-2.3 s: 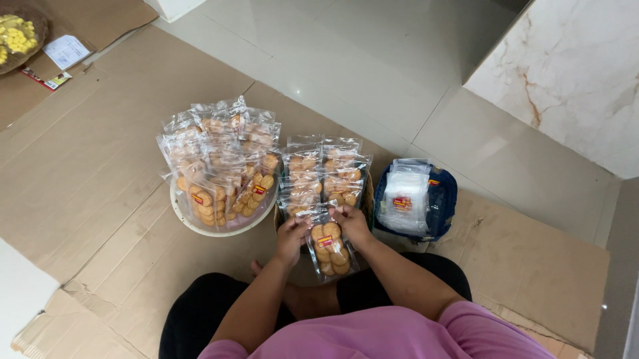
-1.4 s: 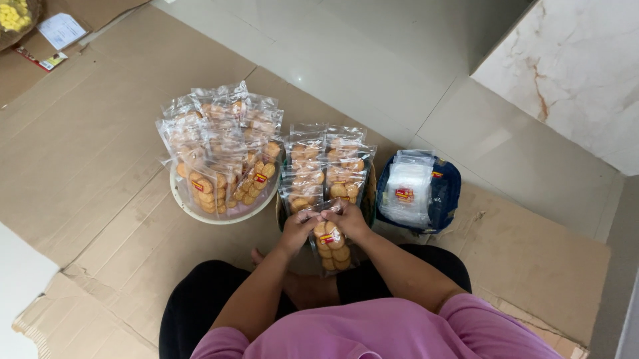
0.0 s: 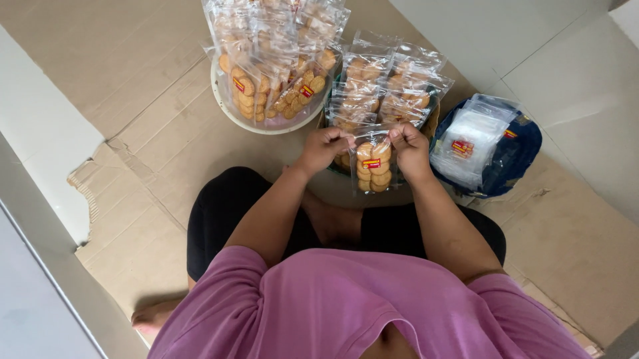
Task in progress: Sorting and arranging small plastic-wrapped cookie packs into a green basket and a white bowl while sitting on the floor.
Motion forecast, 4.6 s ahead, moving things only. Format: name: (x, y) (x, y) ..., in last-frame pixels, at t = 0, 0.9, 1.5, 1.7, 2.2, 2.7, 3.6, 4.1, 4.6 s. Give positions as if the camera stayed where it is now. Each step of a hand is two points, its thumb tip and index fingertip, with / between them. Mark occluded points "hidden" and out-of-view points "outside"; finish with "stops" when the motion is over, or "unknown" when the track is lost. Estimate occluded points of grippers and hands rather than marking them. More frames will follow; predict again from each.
clear cookie pack with red label: (372, 163) (395, 136) (387, 137) (390, 128) (403, 121) (403, 127) stops
clear cookie pack with red label: (303, 92) (303, 92) (297, 75) (303, 67) (335, 88) (373, 123) (367, 164) (371, 170) (365, 174)
left hand: (354, 139)/(353, 140) (305, 117)/(301, 103) (289, 105)/(286, 92) (288, 103)/(285, 90) (315, 137)/(313, 122) (346, 158)/(345, 155) (367, 152)/(365, 139) (365, 146)/(366, 145) (366, 144)/(364, 143)
right hand: (392, 129)/(387, 137) (426, 118)/(417, 122) (377, 144)/(374, 144) (368, 156)/(367, 153) (380, 151)/(377, 149) (364, 149)/(374, 133) (378, 136)/(375, 141) (371, 144)/(374, 146) (376, 143)/(373, 149)

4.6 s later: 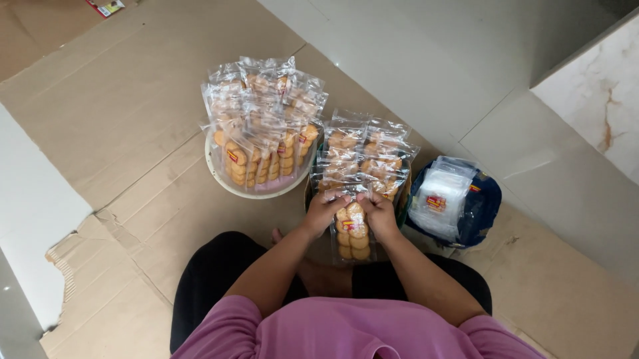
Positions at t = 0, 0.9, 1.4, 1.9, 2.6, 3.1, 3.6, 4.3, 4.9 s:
left hand: (350, 198)/(348, 197) (341, 204)/(342, 203) (346, 206)/(347, 205) (346, 206)/(347, 204) (346, 205)/(346, 201) (345, 210)/(343, 210) (339, 204)/(340, 201) (338, 196)/(336, 202) (348, 204)/(345, 204)

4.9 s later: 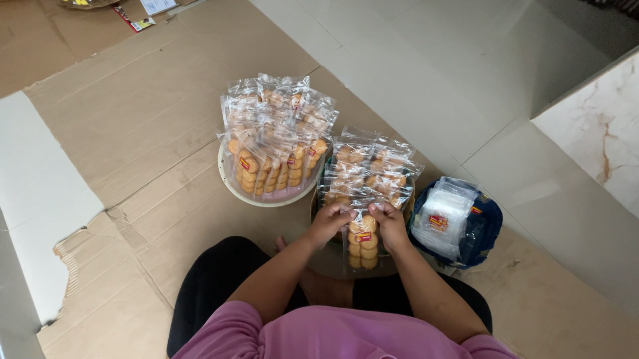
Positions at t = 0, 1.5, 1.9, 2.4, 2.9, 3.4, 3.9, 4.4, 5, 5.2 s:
right hand: (370, 203)/(370, 210) (358, 211)/(361, 217) (367, 207)/(365, 214) (364, 206)/(365, 211) (361, 211)/(363, 216) (369, 204)/(364, 216) (358, 213)/(363, 217) (368, 207)/(363, 217) (367, 206)/(360, 217) (361, 209)/(360, 215)

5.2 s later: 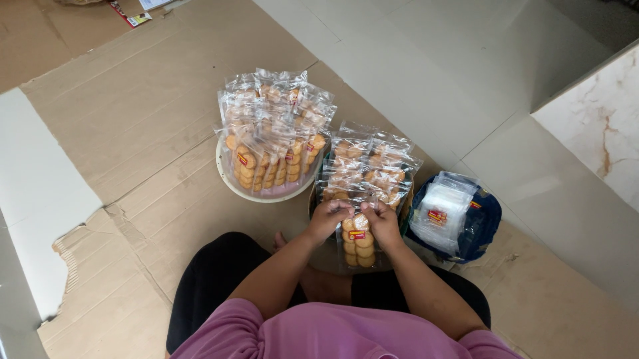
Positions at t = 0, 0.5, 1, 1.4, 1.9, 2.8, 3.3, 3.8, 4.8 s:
left hand: (354, 211)/(355, 208) (354, 211)/(355, 208) (351, 208)/(350, 205) (348, 202)/(348, 202) (341, 200)/(340, 201) (342, 200)/(342, 201) (355, 208)/(353, 206) (351, 205)/(352, 207) (351, 211)/(350, 206)
right hand: (361, 205)/(360, 211) (355, 209)/(359, 210) (365, 202)/(363, 208) (372, 198)/(369, 206) (372, 198)/(370, 202) (371, 200)/(370, 203) (366, 201)/(363, 206) (352, 209)/(354, 210) (361, 202)/(360, 208)

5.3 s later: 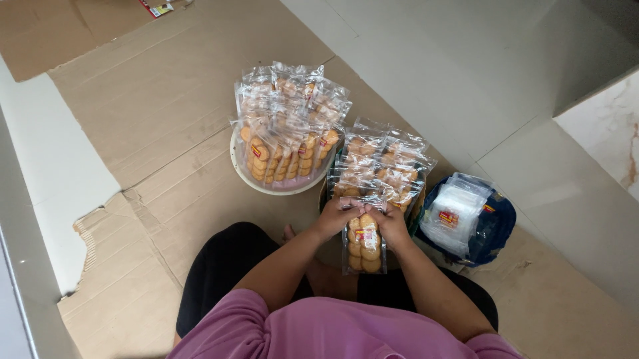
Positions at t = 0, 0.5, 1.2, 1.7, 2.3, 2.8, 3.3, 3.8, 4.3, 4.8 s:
left hand: (363, 211)/(364, 206) (362, 209)/(363, 205) (362, 205)/(364, 206) (362, 204)/(363, 205) (359, 200)/(352, 207) (356, 195)/(353, 204) (362, 197)/(363, 201) (367, 209)/(364, 206) (363, 205)/(362, 203) (365, 201)/(364, 203)
right hand: (366, 206)/(368, 210) (378, 197)/(373, 208) (384, 194)/(377, 206) (369, 202)/(370, 205) (378, 201)/(381, 205) (387, 195)/(387, 206) (384, 195)/(381, 206) (371, 200)/(371, 206) (378, 195)/(376, 207) (384, 196)/(380, 207)

